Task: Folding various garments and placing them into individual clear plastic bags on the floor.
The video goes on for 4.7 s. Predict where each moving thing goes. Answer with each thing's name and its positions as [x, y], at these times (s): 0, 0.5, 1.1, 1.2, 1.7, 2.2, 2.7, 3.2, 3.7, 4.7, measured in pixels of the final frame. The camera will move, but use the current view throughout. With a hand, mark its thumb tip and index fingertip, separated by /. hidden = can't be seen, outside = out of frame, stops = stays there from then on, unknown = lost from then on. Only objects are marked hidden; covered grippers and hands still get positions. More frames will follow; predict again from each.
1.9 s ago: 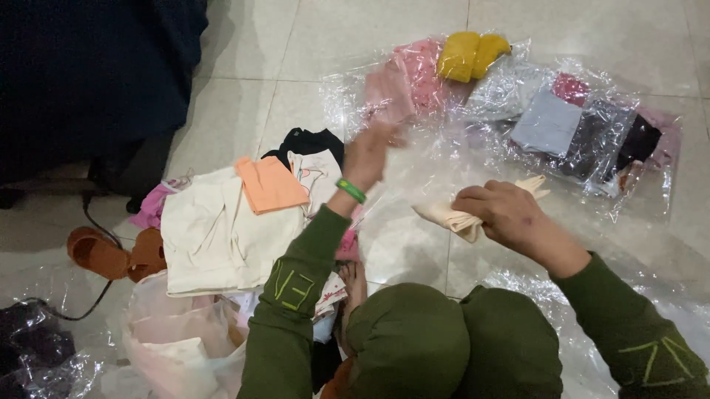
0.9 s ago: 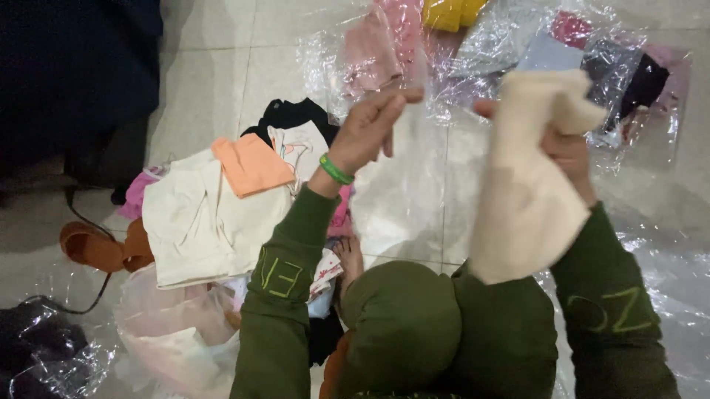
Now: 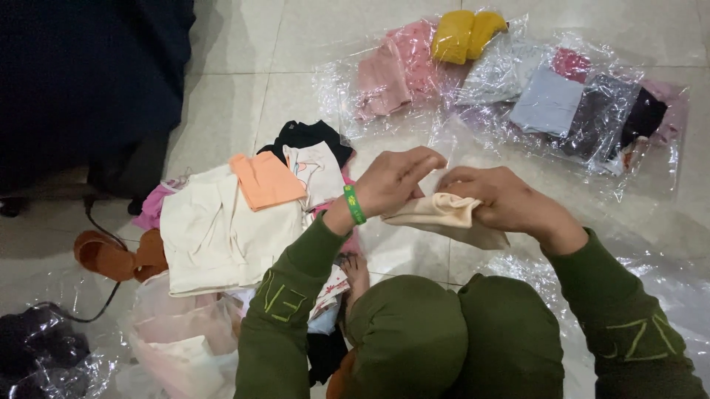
folded beige garment: [446, 219] [477, 219] [484, 146] [477, 141] [477, 133] [497, 129] [486, 125] [418, 228] [437, 226] [448, 219]
clear plastic bag: [416, 227] [405, 198] [445, 146] [457, 137] [473, 133] [503, 130] [501, 185] [462, 231] [454, 224] [448, 217]
left hand: [426, 158]/[437, 158] [389, 143]/[394, 126] [467, 187]/[472, 176] [474, 192]/[486, 173] [504, 235]/[516, 223] [448, 188]/[441, 179] [511, 346]/[490, 294] [488, 197]/[479, 192] [450, 174]/[456, 178] [388, 208]/[389, 202]
right hand: [480, 207]/[438, 202] [487, 204]/[468, 184] [512, 147]/[511, 141] [501, 157]/[498, 150] [496, 167]/[506, 133] [552, 127]/[528, 117] [518, 133]/[514, 116] [420, 204]/[432, 203] [448, 219]/[448, 201] [515, 185]/[513, 183]

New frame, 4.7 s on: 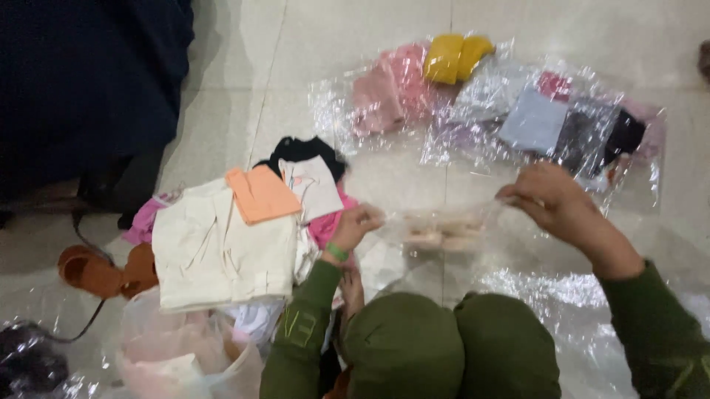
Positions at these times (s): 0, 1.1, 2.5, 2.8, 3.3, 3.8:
folded beige garment: [442, 232] [435, 230] [439, 173] [430, 205] [433, 207] [433, 213]
clear plastic bag: [442, 229] [437, 231] [439, 183] [423, 220] [430, 220] [430, 223]
left hand: [382, 220]/[383, 214] [388, 193]/[384, 189] [364, 157]/[361, 165] [371, 216]/[366, 226] [429, 220]/[429, 202] [426, 231]/[424, 213]
right hand: [507, 199]/[505, 198] [497, 224]/[508, 213] [530, 182]/[526, 188] [471, 240]/[469, 247] [478, 239]/[474, 250] [427, 231]/[429, 214]

